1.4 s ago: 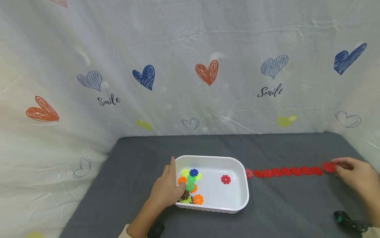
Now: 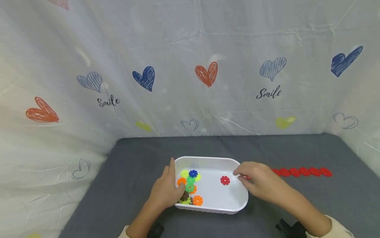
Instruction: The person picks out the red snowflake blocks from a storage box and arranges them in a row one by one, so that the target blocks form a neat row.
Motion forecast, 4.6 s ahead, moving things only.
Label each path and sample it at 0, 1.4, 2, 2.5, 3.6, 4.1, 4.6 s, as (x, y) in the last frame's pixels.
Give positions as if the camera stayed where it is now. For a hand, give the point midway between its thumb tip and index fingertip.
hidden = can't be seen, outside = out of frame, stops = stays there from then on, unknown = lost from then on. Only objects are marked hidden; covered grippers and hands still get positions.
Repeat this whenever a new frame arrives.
red snowflake block: (225, 180) (217, 188) (226, 175) (256, 162) (331, 164) (334, 168) (337, 172)
right hand: (237, 179) (216, 188) (226, 174) (257, 162) (338, 163) unknown

